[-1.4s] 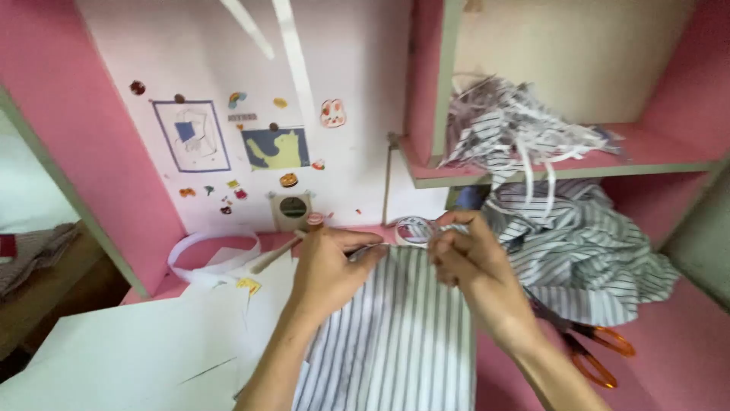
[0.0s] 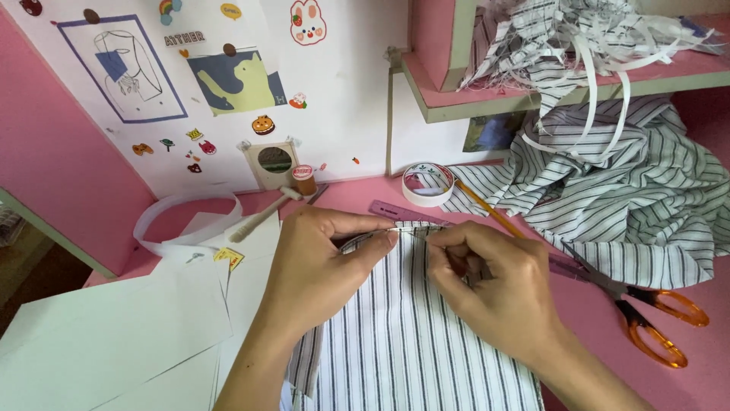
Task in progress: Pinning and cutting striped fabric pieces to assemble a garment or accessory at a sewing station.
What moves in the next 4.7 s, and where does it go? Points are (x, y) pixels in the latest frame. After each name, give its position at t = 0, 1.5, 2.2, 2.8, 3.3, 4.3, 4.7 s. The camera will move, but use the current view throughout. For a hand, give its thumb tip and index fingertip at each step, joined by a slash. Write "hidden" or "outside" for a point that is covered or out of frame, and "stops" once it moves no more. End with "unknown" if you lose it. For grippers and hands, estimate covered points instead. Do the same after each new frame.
striped fabric piece with rounded end: (416, 333) (412, 334) (408, 347) (408, 371) outside (383, 399) (385, 360)
sewing needle with white thread: (415, 234) (422, 232) hidden hidden hidden (426, 195) (369, 195)
left hand: (393, 236)/(398, 222) (401, 231)/(408, 234) (401, 226)/(407, 234) (409, 241)/(421, 247) (366, 278)/(378, 257) (355, 257)/(365, 235) (340, 221)/(341, 200)
right hand: (439, 254)/(430, 248) (440, 245)/(423, 247) (501, 250)/(488, 238) (423, 229)/(420, 237) (528, 120)/(517, 120) (424, 202)/(403, 192) (396, 202)/(381, 198)

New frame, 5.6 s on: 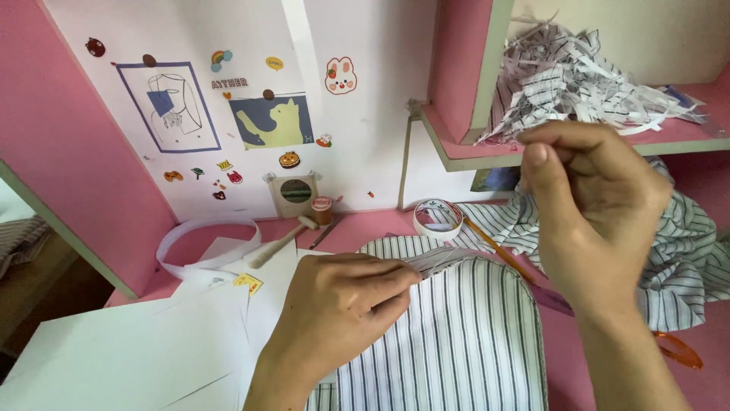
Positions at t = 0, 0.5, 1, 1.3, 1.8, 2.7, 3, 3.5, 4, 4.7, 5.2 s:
striped fabric piece with rounded end: (445, 348) (427, 335) (411, 340) (423, 345) (426, 351) (429, 354) (430, 346) (440, 354) (453, 354) (459, 366) (457, 368)
sewing needle with white thread: hidden hidden (411, 274) (423, 267) (424, 270) (425, 271) (436, 263) (430, 258) (440, 265) (456, 278) (453, 279)
left hand: (406, 277)/(418, 282) (394, 257)/(402, 248) (395, 252)/(401, 250) (404, 262)/(405, 245) (412, 264)/(409, 251) (417, 271)/(414, 257) (421, 267)/(429, 265) (420, 256)/(421, 262) (434, 270)/(433, 273) (457, 297)/(454, 292) (454, 290)/(452, 290)
right hand: (533, 142)/(522, 140) (453, 256)/(440, 255) (423, 287)/(415, 285) (437, 283)/(428, 283) (436, 285)/(422, 278) (437, 286)/(424, 279) (446, 276)/(437, 278) (437, 269)/(429, 266) (505, 265)/(521, 268) (467, 266)/(466, 264) (464, 270)/(463, 266)

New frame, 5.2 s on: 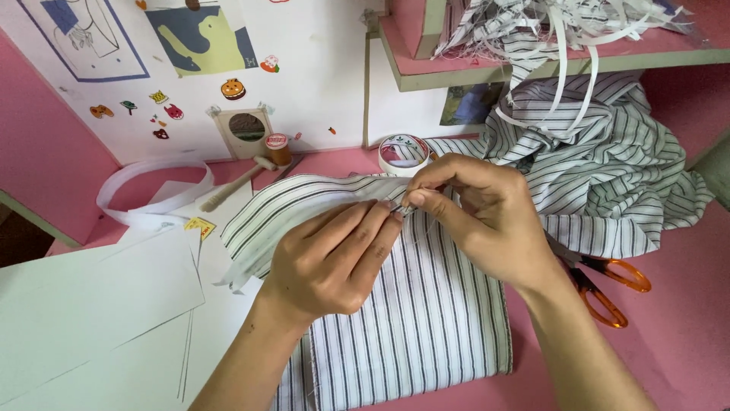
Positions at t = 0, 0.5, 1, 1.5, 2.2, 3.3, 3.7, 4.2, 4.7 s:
striped fabric piece with rounded end: (397, 299) (396, 301) (393, 301) (392, 298) (399, 322) (384, 310) (384, 305) stops
sewing needle with white thread: (398, 209) (398, 208) (395, 208) hidden hidden (363, 187) (362, 179) stops
left hand: (395, 219)/(395, 219) (395, 220)/(395, 220) (389, 215)/(388, 220) (377, 197)/(382, 203) (375, 218)/(384, 232) (345, 194)/(357, 197) (346, 187)/(355, 188) stops
right hand: (410, 199)/(408, 194) (413, 196)/(410, 191) (407, 201)/(406, 200) (393, 198)/(385, 192) (401, 204)/(389, 211) (385, 220)/(381, 200) (381, 230)/(372, 220) (382, 221)/(369, 210) (388, 225)/(380, 224)

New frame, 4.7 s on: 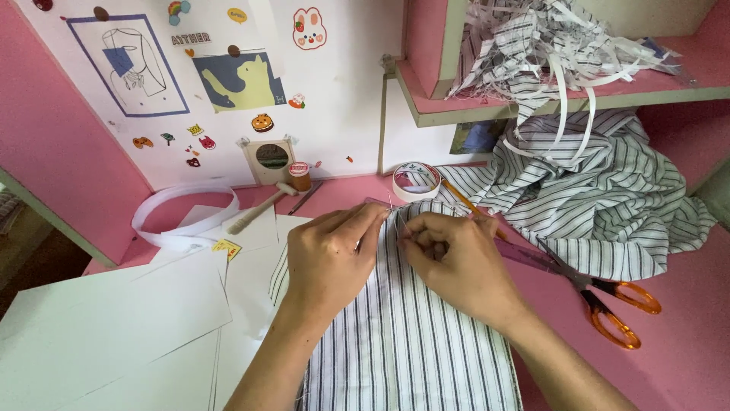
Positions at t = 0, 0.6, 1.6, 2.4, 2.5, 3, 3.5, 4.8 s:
sewing needle with white thread: (390, 201) (390, 209) hidden hidden hidden hidden hidden (384, 226)
left hand: (377, 212)/(383, 211) (377, 211)/(382, 211) (377, 226)/(389, 226) (392, 226)/(404, 224) (393, 223)/(404, 223) (386, 227)/(397, 224) (372, 222)/(380, 219) (374, 229)/(378, 214)
right hand: (410, 246)/(402, 246) (419, 237)/(407, 237) (472, 178)/(470, 157) (428, 234)/(405, 242) (435, 234)/(408, 240) (415, 225)/(409, 235) (429, 219)/(422, 225) (404, 238)/(389, 245)

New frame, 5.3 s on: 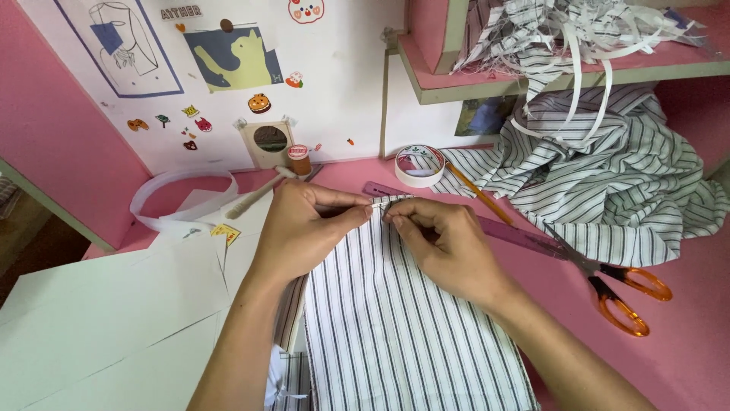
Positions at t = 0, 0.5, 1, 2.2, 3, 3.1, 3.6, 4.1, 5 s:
striped fabric piece with rounded end: (405, 311) (403, 312) (402, 310) (394, 307) (393, 284) (392, 286) (388, 288) (389, 289) (406, 301)
sewing needle with white thread: (380, 210) (381, 211) (381, 210) (386, 208) (403, 197) (404, 198) (404, 195) (399, 199) hidden
left hand: (372, 210)/(373, 194) (373, 208)/(375, 195) (372, 210)/(374, 194) (373, 210)/(381, 208) (394, 209)/(404, 202) (395, 206)/(403, 200) (405, 203)/(399, 194) (391, 200)/(391, 194) (384, 229)/(416, 228)
right hand: (400, 219)/(380, 225) (402, 222)/(382, 224) (399, 215)/(379, 218) (404, 208)/(384, 214) (404, 201)/(397, 201) (404, 200)/(396, 198) (410, 197)/(402, 192) (405, 201)/(398, 194) (516, 154)/(484, 177)

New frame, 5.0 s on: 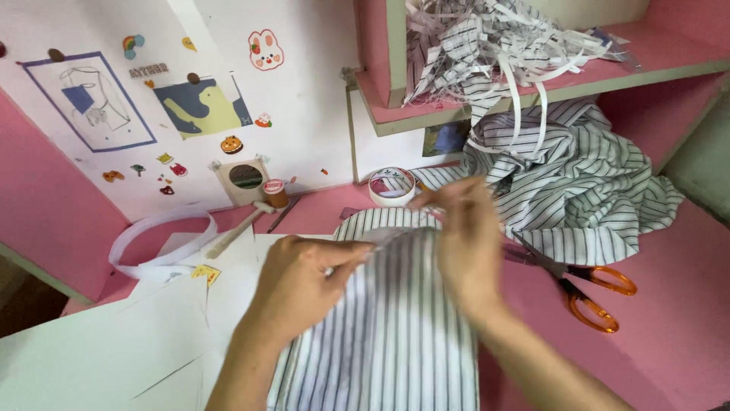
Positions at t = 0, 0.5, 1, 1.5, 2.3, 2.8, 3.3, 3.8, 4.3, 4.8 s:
striped fabric piece with rounded end: (376, 329) (374, 334) (368, 317) (368, 319) (367, 326) (363, 328) (367, 327) (360, 327) (366, 333) (372, 337)
left hand: (350, 261)/(379, 257) (342, 258)/(365, 249) (350, 241)/(368, 245) (366, 246)/(371, 246) (351, 263)/(362, 245) (346, 251)/(364, 237) (349, 248)/(364, 241) (350, 242)/(345, 225) stops
right hand: (459, 182)/(436, 204) (492, 150)/(480, 165) (397, 235)/(386, 233) (382, 262)/(378, 229) (385, 241)/(372, 239) (385, 238)/(374, 233) (491, 158)/(504, 145) (382, 237)/(375, 227) (379, 248)/(369, 241) (380, 247)/(369, 238)

